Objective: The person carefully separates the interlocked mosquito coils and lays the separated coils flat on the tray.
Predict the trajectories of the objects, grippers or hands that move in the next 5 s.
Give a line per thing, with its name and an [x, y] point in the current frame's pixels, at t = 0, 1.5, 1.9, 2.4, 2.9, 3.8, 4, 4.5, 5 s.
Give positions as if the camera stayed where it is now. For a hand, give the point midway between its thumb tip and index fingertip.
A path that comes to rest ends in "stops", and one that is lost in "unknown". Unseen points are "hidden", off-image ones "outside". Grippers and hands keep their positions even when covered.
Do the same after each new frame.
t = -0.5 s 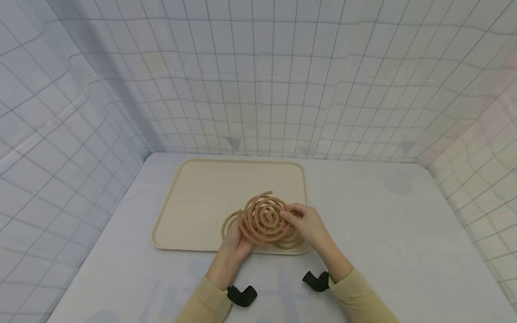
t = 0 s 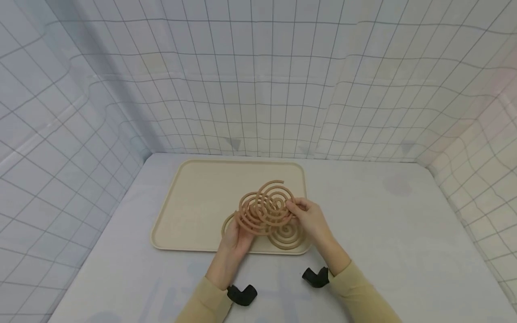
brown spiral mosquito coil: [275, 201] [286, 184] [284, 187] [284, 189] stops
brown spiral mosquito coil: hidden [235, 201] [233, 196] [234, 194] [234, 194] [238, 186] [237, 185] [241, 187] [241, 187]
right hand: [277, 204] [284, 187] [283, 187] [286, 190] [285, 192] [249, 180] stops

